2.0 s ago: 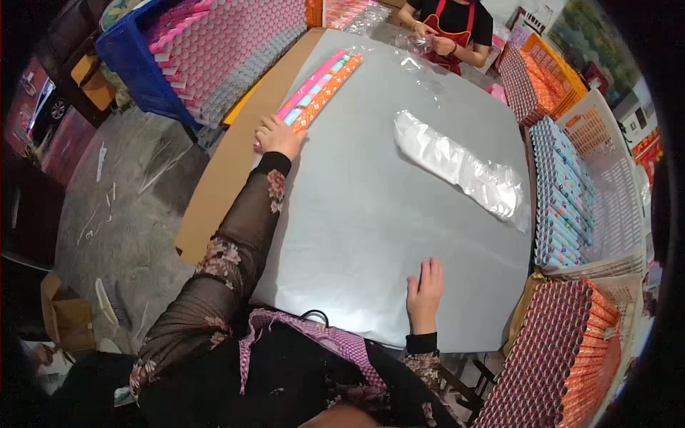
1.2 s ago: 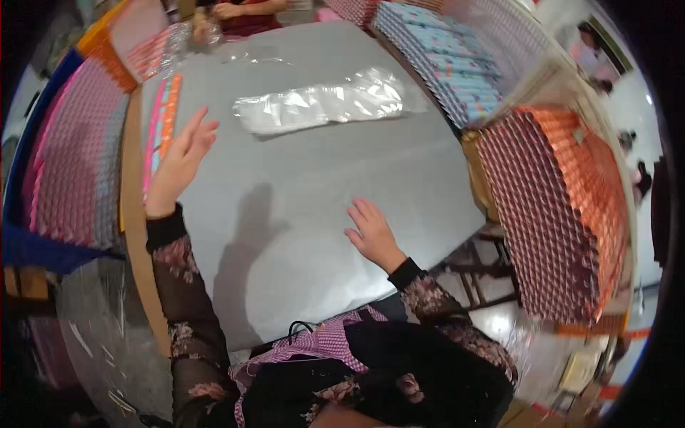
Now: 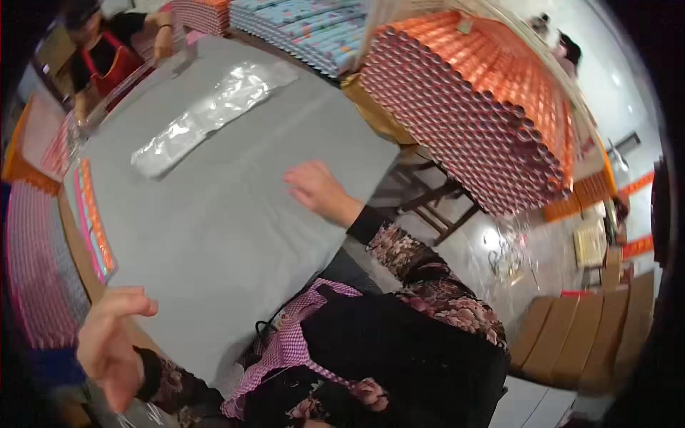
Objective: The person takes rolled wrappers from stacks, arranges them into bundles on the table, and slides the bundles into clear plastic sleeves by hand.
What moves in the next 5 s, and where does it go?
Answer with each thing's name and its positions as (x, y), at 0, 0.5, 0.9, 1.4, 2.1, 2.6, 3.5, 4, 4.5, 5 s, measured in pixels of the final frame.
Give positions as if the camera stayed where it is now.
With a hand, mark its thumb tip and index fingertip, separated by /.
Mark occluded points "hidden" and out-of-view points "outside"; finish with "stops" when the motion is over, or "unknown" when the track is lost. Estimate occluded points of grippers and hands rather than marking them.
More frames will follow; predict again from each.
orange patterned wrapping paper rolls: hidden hidden hidden (474, 56) (451, 67) (208, 181) (208, 242) (229, 219) (239, 219) (245, 225)
left hand: (121, 411)/(104, 300) (157, 317)/(161, 295) (154, 323)/(159, 296) (154, 327)/(158, 300) (197, 267)/(177, 240) (194, 213)/(175, 183) (200, 257)/(196, 247) (183, 284)/(176, 268) (183, 289)/(179, 273) (184, 289)/(179, 277)
right hand: (295, 193)/(290, 181) (525, 97)/(529, 90) (496, 86)/(494, 78) (485, 79)/(487, 80) (527, 177)/(529, 160) (396, 152)/(382, 138) (250, 222)/(235, 211) (252, 207)/(242, 198) (283, 65)/(279, 59) (315, 45)/(304, 39)

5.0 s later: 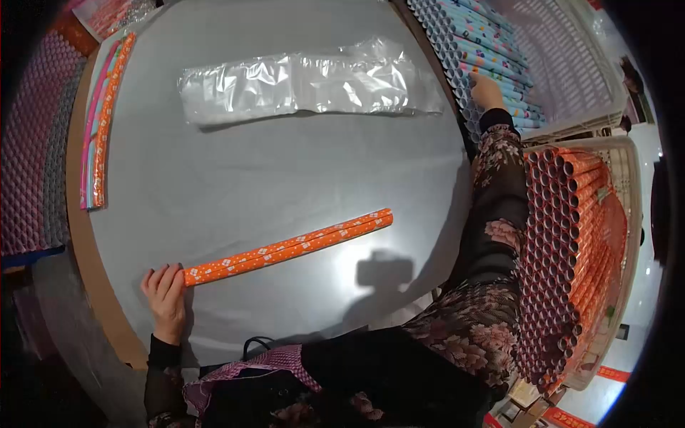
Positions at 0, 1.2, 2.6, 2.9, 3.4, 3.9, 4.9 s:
orange patterned wrapping paper rolls: (284, 250) (283, 252) (224, 281) (237, 295) (220, 300) (221, 297) (258, 276)
light blue patterned wrapping paper rolls: hidden hidden (237, 242) (239, 252) (221, 267) (226, 260) (258, 260)
left hand: (178, 286)/(178, 273) (182, 285)/(180, 272) (187, 290)/(182, 280) (189, 294)/(181, 287) (187, 305)/(182, 299) (187, 302)/(179, 291) (187, 282)/(166, 261)
right hand: (477, 87)/(470, 70) (468, 87)/(463, 73) (164, 251)/(154, 242) (162, 256)/(158, 245) (156, 269)/(155, 255) (167, 257)/(160, 247) (242, 283)/(228, 254)

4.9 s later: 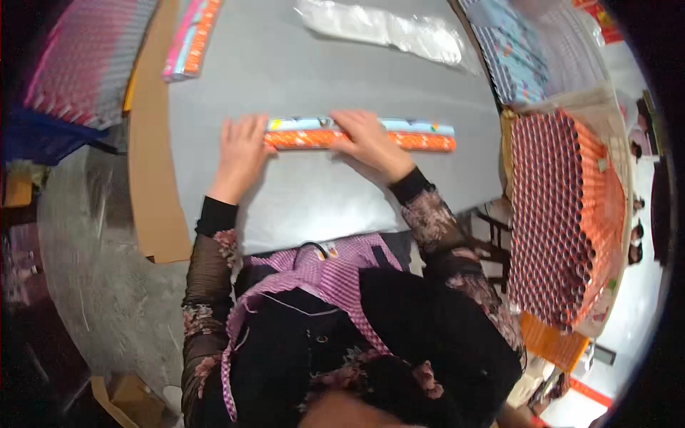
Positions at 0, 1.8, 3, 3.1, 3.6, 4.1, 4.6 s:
orange patterned wrapping paper rolls: (353, 140) (327, 149) (327, 146) (326, 146) (324, 145) (340, 144) (352, 142)
light blue patterned wrapping paper rolls: (359, 125) (323, 131) (321, 129) (320, 129) (318, 129) (335, 127) (353, 126)
pink patterned wrapping paper rolls: hidden hidden hidden hidden hidden outside (423, 131)
left hand: (270, 150)/(264, 116) (276, 153)/(264, 122) (283, 152)/(266, 124) (283, 152)/(267, 125) (284, 151)/(269, 122) (275, 149)/(264, 121) (278, 149)/(270, 120)
right hand: (334, 148)/(332, 117) outside unknown

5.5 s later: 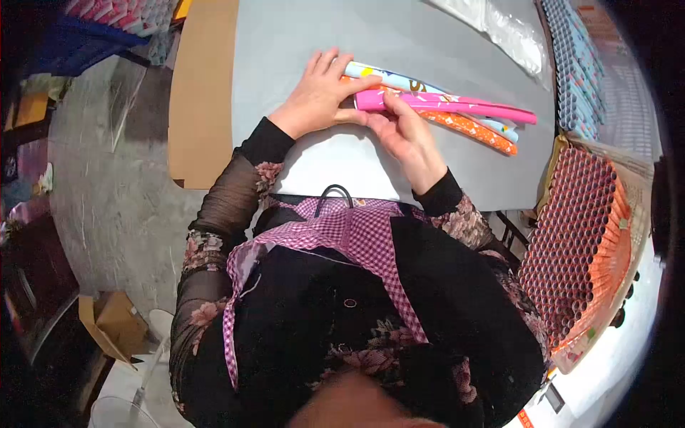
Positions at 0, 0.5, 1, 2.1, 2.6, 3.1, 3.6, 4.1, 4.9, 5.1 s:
orange patterned wrapping paper rolls: (433, 116) (440, 117) (432, 113) (420, 108) (415, 102) (423, 104) (435, 112) (432, 108) (449, 123) (449, 126)
light blue patterned wrapping paper rolls: (430, 91) (435, 90) (426, 87) (415, 89) (411, 86) (420, 88) (440, 97) (432, 93) (454, 109) (454, 111)
pink patterned wrapping paper rolls: (449, 104) (452, 103) (451, 100) (418, 72) (421, 74) (432, 78) (447, 88) (438, 82) (456, 91) (455, 96)
left hand: (365, 116)/(377, 78) (365, 108)/(370, 81) (365, 106)/(369, 74) (359, 97)/(353, 65) (330, 64)/(313, 35) (348, 51)/(339, 26) (347, 54)/(351, 40) (312, 31)/(309, 22) (372, 99)/(375, 55) (370, 106)/(371, 61)
right hand: (380, 102)/(370, 96) (387, 118)/(384, 117) (452, 111)/(445, 87) (417, 75)/(408, 59) (404, 115)/(408, 60) (404, 119)/(411, 60) (406, 116)/(412, 63) (408, 116)/(411, 63) (380, 108)/(391, 53) (379, 107)/(388, 64)

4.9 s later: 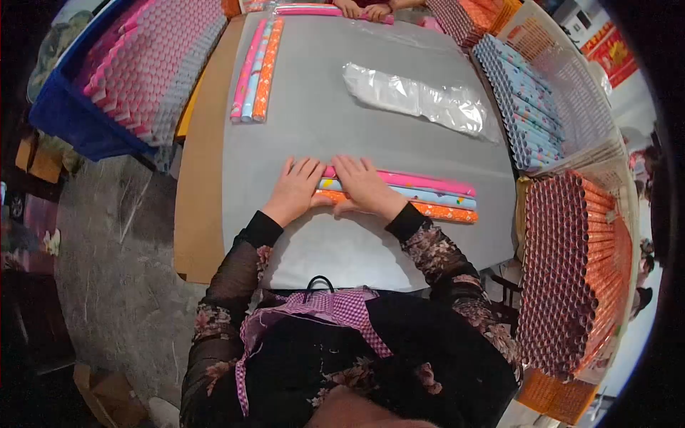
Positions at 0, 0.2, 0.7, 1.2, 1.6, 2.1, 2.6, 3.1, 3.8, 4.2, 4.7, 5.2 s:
orange patterned wrapping paper rolls: (394, 208) (396, 209) (415, 214) (432, 216) (415, 214) (410, 216) (404, 214) (400, 216) (407, 212) stops
light blue patterned wrapping paper rolls: (396, 194) (396, 196) (417, 201) (431, 203) (414, 201) (409, 203) (405, 202) (403, 201) (406, 201) stops
pink patterned wrapping paper rolls: (394, 179) (395, 183) (415, 188) (430, 191) (414, 188) (407, 191) (401, 189) (401, 189) (405, 188) (405, 189) (402, 189) (409, 188)
clear plastic sleeve: hidden hidden hidden (428, 102) (407, 123) (289, 165) (271, 167) (273, 169) (273, 165) (249, 163) (214, 144) (279, 160)
left hand: (328, 202)/(325, 165) (328, 208)/(322, 171) (389, 144)/(393, 126) (421, 114)/(419, 112) (373, 83)/(374, 79) (227, 201)/(230, 195) (302, 166)/(299, 150) (342, 216)/(338, 182) (359, 159)/(340, 152) (306, 149)/(303, 148) (267, 133)/(260, 134) (338, 182)/(333, 178)
right hand: (336, 209)/(336, 161) (334, 208)/(335, 171) (355, 216)/(356, 185) (356, 211)/(354, 191) (357, 215)/(356, 182) (358, 219)/(352, 184) (361, 214)/(357, 179) (360, 214)/(357, 178) (350, 210)/(346, 181) stops

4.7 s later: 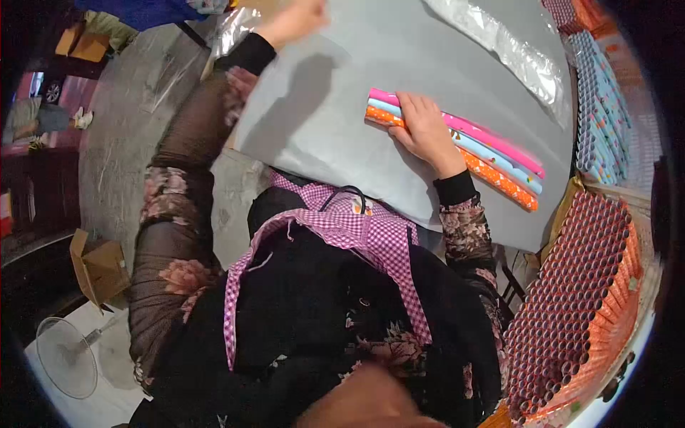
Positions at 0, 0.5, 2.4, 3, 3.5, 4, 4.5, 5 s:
clear plastic sleeve: (252, 24) (325, 48) outside (254, 41) (300, 47) (298, 53) (293, 48) (287, 45)
left hand: (318, 19)/(309, 19) (392, 91)/(386, 85) outside (293, 51)/(296, 46) (357, 83)/(361, 83) (357, 86)/(365, 78) (361, 88)/(376, 77) (359, 92)/(355, 85)
right hand: (395, 128)/(398, 91) (397, 128)/(399, 87) (397, 133)/(398, 95) (395, 128)/(395, 89) (393, 130)/(394, 86) (391, 124)/(394, 81) (390, 114)/(389, 72) (388, 101)/(390, 69)

